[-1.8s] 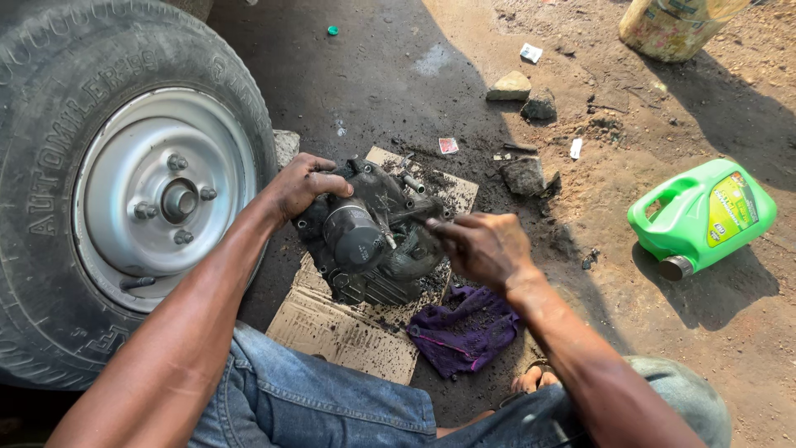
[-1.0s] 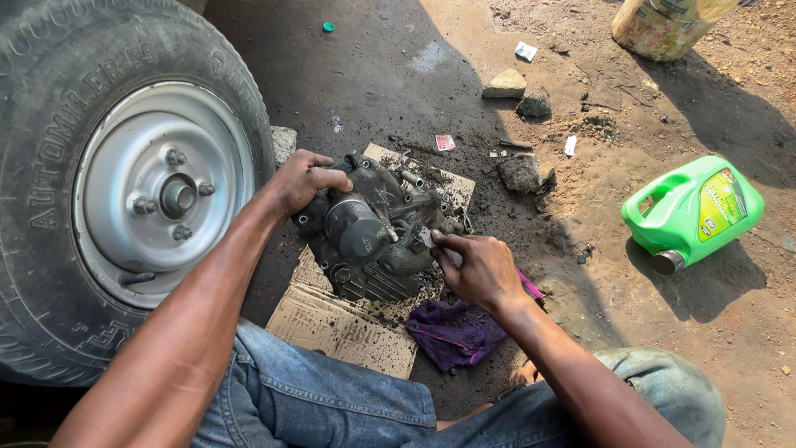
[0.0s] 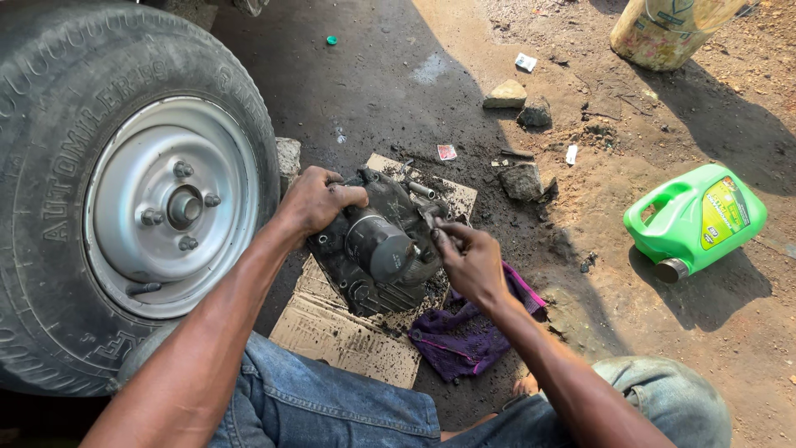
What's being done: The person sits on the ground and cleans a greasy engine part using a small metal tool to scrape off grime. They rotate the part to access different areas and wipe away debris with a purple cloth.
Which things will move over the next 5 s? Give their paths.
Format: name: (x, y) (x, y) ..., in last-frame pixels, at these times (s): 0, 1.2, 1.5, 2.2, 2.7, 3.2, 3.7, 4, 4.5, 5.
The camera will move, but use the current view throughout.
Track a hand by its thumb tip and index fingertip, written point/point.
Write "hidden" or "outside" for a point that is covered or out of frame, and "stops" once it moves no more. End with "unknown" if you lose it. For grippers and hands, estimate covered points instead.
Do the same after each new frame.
small flat metal scraper: (437, 225) (456, 220) (450, 223) (455, 216) (437, 222) (446, 221) (446, 244) (444, 253) (440, 234) (438, 245)
left hand: (361, 201)/(353, 205) (366, 207)/(354, 205) (365, 203)/(352, 205) (368, 208)/(356, 212) (370, 198)/(353, 210) (374, 202)/(357, 214) (357, 206)/(346, 212) (354, 207)/(346, 214) stops
right hand: (451, 225)/(445, 220) (462, 217)/(461, 214) (469, 217)/(468, 221) (453, 212)/(443, 215) (442, 223)/(432, 226) (451, 225)/(442, 227) (449, 241)/(442, 230) (443, 250)/(438, 242) (440, 237)/(434, 229) (443, 242)/(438, 240)

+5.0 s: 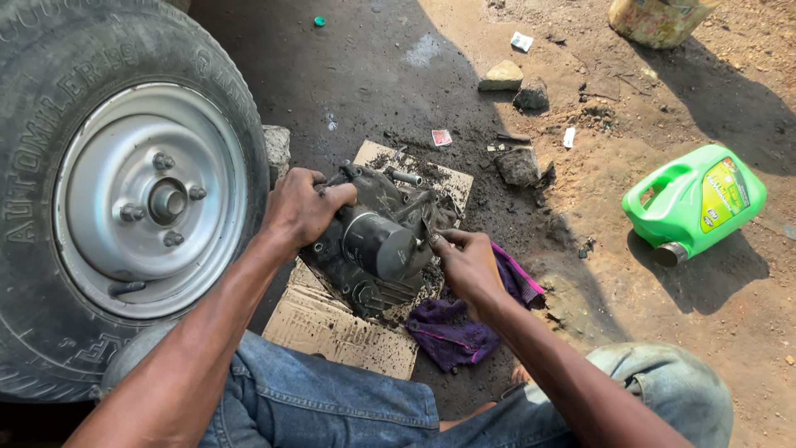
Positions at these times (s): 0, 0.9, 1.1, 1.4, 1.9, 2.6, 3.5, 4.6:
small flat metal scraper: (434, 236) (459, 225) (452, 230) (454, 231) (462, 235) (448, 240) (437, 247) (453, 226)
left hand: (350, 193)/(334, 210) (360, 195)/(349, 198) (360, 195)/(348, 195) (360, 194)/(349, 195) (359, 197)/(348, 195) (337, 184)/(338, 187) (343, 190)/(346, 182) (337, 193)/(340, 176)
right hand: (438, 233)/(434, 231) (463, 234)/(460, 229) (461, 231)/(464, 235) (451, 233)/(448, 231) (457, 235)/(458, 235) (447, 248)/(437, 231) (455, 248)/(433, 240) (455, 237)/(444, 215)

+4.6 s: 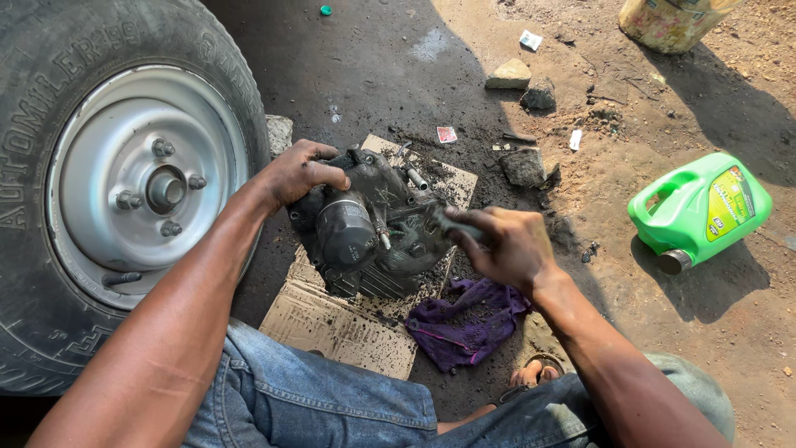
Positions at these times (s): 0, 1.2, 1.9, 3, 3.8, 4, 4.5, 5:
greasy black engine cover with oil filter: (368, 224) (378, 225) (381, 232) (383, 233) (382, 237) (381, 235) (384, 238) (387, 240)
small flat metal scraper: (458, 227) (487, 197) (455, 206) (479, 239) (497, 227) (513, 209) (507, 217) (492, 217)
left hand: (340, 188)/(342, 171) (351, 183)/(346, 190) (363, 194)/(344, 193) (359, 210)/(372, 183) (359, 211)/(369, 184) (360, 212)/(372, 182) (358, 213)/(371, 187) (360, 216)/(371, 191)
right hand: (459, 238)/(449, 215) (472, 199)/(464, 197) (467, 207)/(464, 205) (470, 250)/(463, 247) (489, 235)/(480, 232) (511, 223)/(513, 216) (495, 233)/(495, 223) (481, 232)/(482, 223)

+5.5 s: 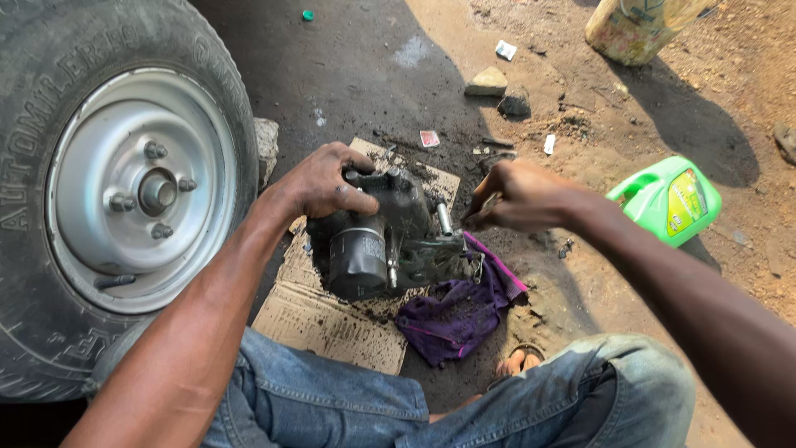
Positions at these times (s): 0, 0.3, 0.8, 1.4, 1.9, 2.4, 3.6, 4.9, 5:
small flat metal scraper: (480, 212) (496, 197) (498, 210) (451, 227) (450, 231) (440, 241) (411, 198) (439, 194) (436, 191)
left hand: (362, 207)/(369, 183) (363, 211)/(368, 171) (361, 211)/(367, 177) (353, 201)/(362, 178) (356, 208)/(361, 175) (356, 214)/(357, 179) (389, 153)/(354, 193) (391, 147)/(368, 187) (388, 148)/(363, 188)
right hand: (471, 222)/(464, 219) (482, 211)/(481, 211) (482, 221)/(479, 221) (456, 234)/(451, 233) (450, 235)/(445, 240) (441, 249)/(437, 237) (403, 205)/(385, 203) (441, 231)/(423, 202) (436, 218)/(416, 201)

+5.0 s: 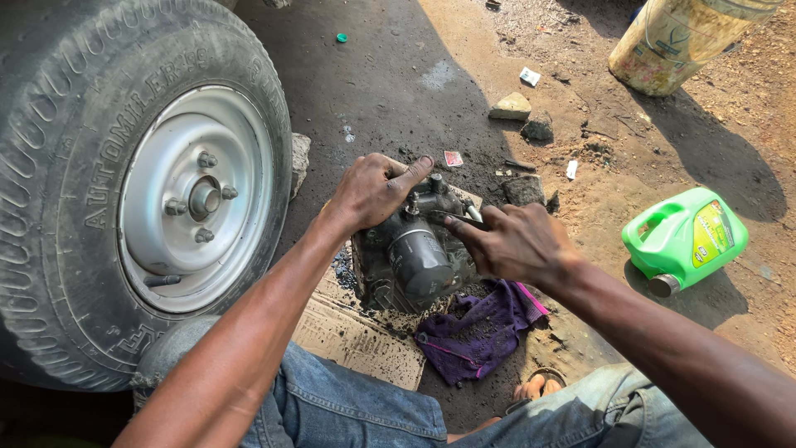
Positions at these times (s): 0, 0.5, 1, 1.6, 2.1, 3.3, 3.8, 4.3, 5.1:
greasy black engine cover with oil filter: (413, 244) (418, 246) (420, 244) (428, 244) (428, 251) (424, 248) (421, 250) stops
small flat metal scraper: (469, 213) (479, 213) (466, 216) (477, 221) (457, 215) (505, 220) (485, 213) (474, 220) (464, 222)
left hand: (430, 170)/(400, 206) (431, 164)/(391, 201) (433, 162)/(395, 199) (443, 165)/(400, 202) (442, 168)/(416, 201) (444, 203)/(414, 208) (437, 219)/(416, 199) (440, 228)/(417, 203) (424, 223)/(406, 209)
right hand: (468, 238)/(449, 220) (489, 240)/(463, 211) (487, 235)/(463, 220) (497, 238)/(470, 226) (477, 228)/(455, 224) (513, 226)/(487, 230) (478, 224)/(477, 226) (483, 221)/(479, 225) (472, 216)/(470, 229)

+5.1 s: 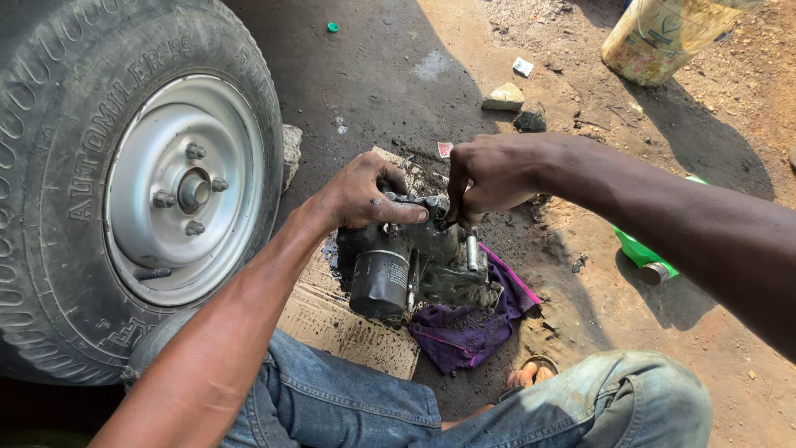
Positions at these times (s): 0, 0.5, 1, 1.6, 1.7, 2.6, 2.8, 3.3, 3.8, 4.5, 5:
greasy black engine cover with oil filter: (410, 253) (410, 250) (412, 253) (415, 256) (419, 255) (414, 252) (412, 253) (428, 256) (425, 257) stops
small flat metal scraper: (455, 218) (483, 209) (460, 218) (483, 223) (478, 220) (491, 213) (476, 217) (492, 225) (498, 228) (491, 234) (520, 225)
left hand: (415, 220)/(398, 205) (416, 218)/(402, 203) (427, 224)/(407, 193) (428, 223)/(410, 193) (434, 222)/(414, 191) (423, 220)/(407, 190) (424, 220)/(407, 194) (451, 220)/(429, 202) (441, 223)/(422, 198) (444, 227)/(419, 216) (444, 222)/(423, 207)
right hand: (463, 213)/(462, 225) (485, 220)/(473, 220) (474, 218)/(468, 225) (483, 240)/(475, 235) (480, 227)/(466, 228) (486, 236)/(467, 215) (470, 235)/(458, 225) (492, 236)/(493, 238) (490, 240)/(485, 243) (493, 248)/(477, 238) (502, 235)/(495, 227)

